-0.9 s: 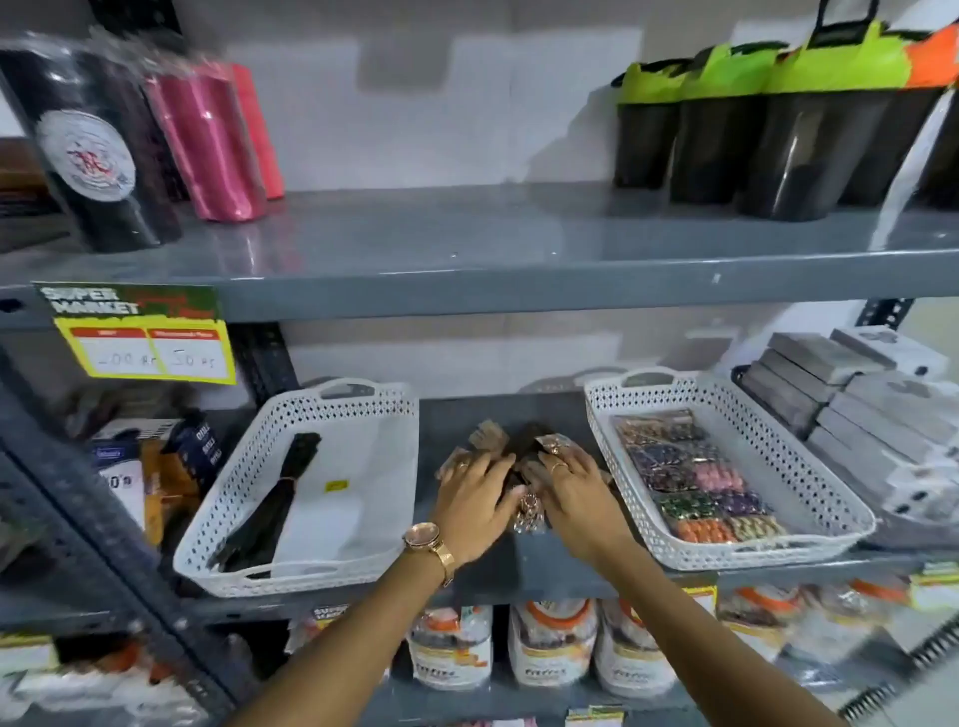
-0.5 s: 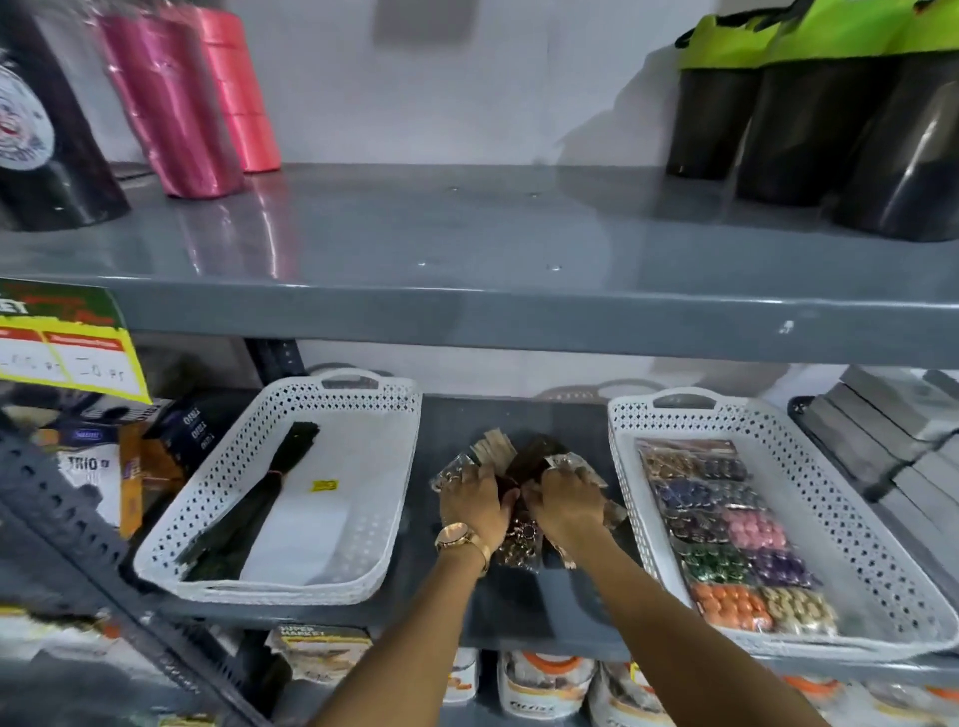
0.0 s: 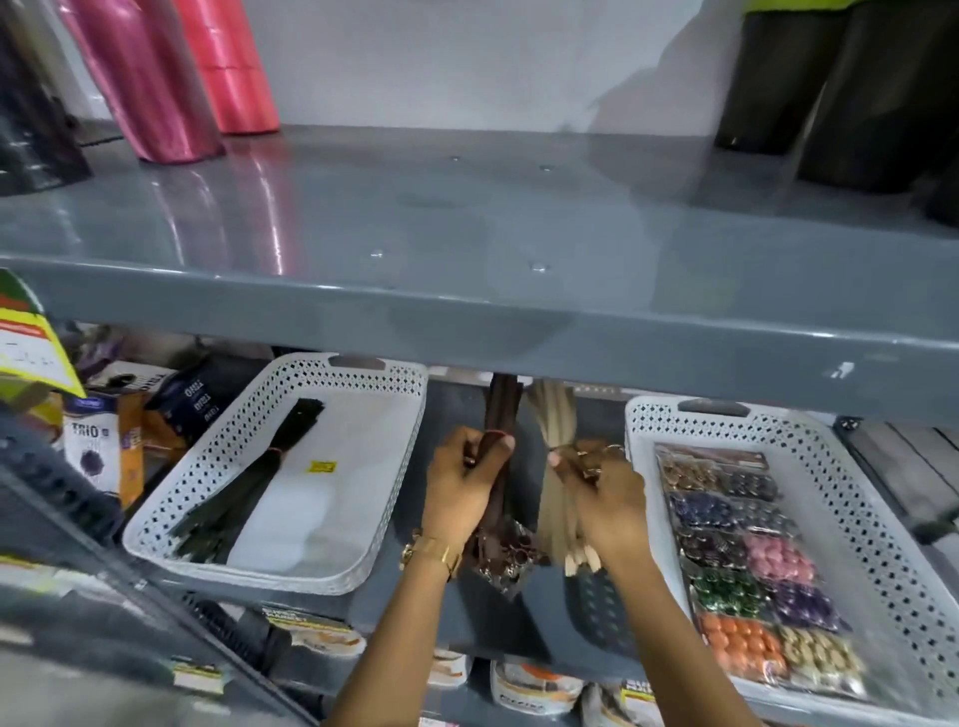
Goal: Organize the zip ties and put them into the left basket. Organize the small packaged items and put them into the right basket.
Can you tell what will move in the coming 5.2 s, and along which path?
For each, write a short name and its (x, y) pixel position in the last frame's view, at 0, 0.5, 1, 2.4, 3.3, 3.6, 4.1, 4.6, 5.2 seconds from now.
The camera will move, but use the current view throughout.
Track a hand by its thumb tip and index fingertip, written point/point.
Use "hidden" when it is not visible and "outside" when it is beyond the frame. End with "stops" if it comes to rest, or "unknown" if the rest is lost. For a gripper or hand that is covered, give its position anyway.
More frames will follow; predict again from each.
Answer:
brown zipper bundle: (496, 457) (430, 459) (437, 481) (424, 507) stops
beige zipper bundle: (560, 472) (465, 475) (467, 491) (479, 506) stops
packet of metallic ring buttons: (505, 555) (499, 568) hidden (607, 552) (754, 636) (764, 647) (749, 643) stops
packet of blue and silver buttons: hidden hidden hidden (568, 480) (833, 648) (834, 658) hidden hidden (840, 662)
packet of pale pink buttons: (588, 469) (588, 469) (588, 469) (588, 469) (588, 469) (588, 469) (583, 468) (587, 481) (783, 508)
packet of olive gold buttons: (609, 520) (609, 520) (609, 520) (609, 520) (609, 520) (609, 520) (611, 523) (564, 518) (742, 510)
left hand: (508, 439)/(499, 456) (473, 446)/(452, 430) (481, 468)/(454, 456) (603, 577)/(577, 513) (757, 623)/(753, 577) (725, 609)/(736, 581) (610, 493)/(571, 480) (579, 510)/(556, 495) (729, 498)/(728, 476)
right hand: (555, 452)/(562, 454) (478, 478)/(477, 448) (506, 494)/(537, 456) (587, 453)/(574, 444) (870, 620)/(840, 612) (860, 618)/(834, 600) (612, 453)/(588, 432) (591, 465)/(584, 446) (819, 508)/(823, 494)

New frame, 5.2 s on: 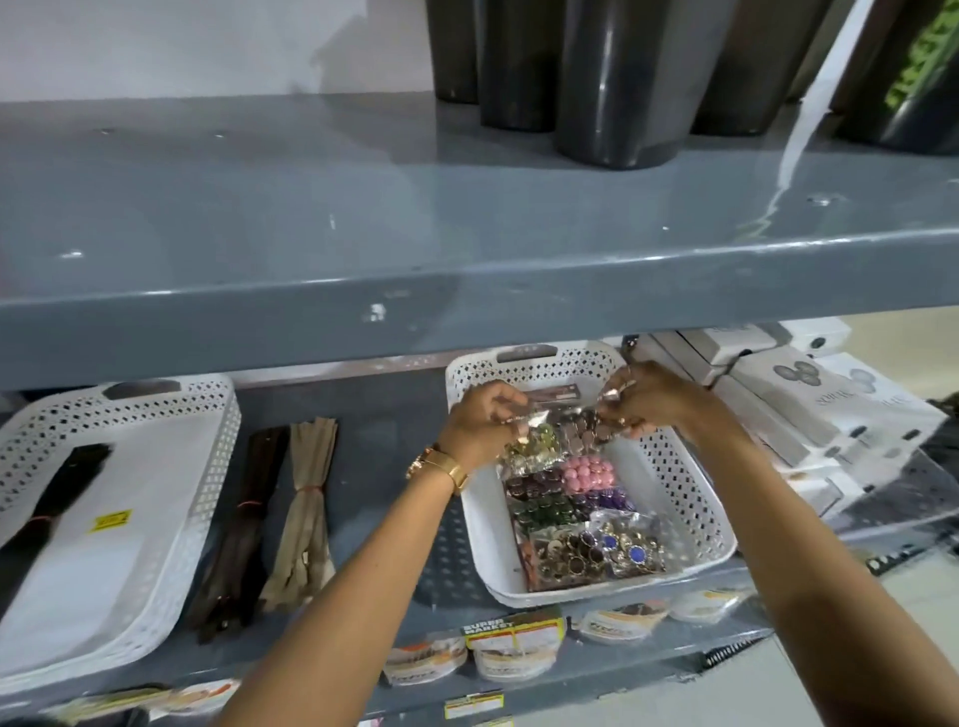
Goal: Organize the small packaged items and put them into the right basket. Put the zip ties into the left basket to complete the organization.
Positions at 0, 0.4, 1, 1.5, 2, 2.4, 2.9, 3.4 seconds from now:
brown zipper bundle: (246, 528) (246, 528) (246, 528) (246, 528) (246, 528) (258, 497) (256, 490) (63, 485)
beige zipper bundle: (306, 513) (306, 513) (306, 513) (306, 513) (306, 513) (307, 501) (303, 509) (113, 485)
packet of pale pink buttons: (586, 429) (590, 490) (593, 487) (595, 484) (600, 488) stops
packet of olive gold buttons: (533, 442) (543, 495) (530, 502) stops
left hand: (525, 435)/(524, 415) (534, 478)/(533, 471) (334, 430)/(335, 431) (533, 483)/(533, 460) (470, 438)/(468, 416) (253, 527)/(230, 493) (247, 507)/(233, 476) (56, 510)/(46, 475)
right hand: (598, 422)/(600, 409) (613, 468)/(615, 460) (550, 435)/(557, 427) (607, 476)/(589, 454) (512, 430)/(506, 410) (290, 507)/(318, 498) (276, 502)/(287, 475) (85, 502)/(58, 507)

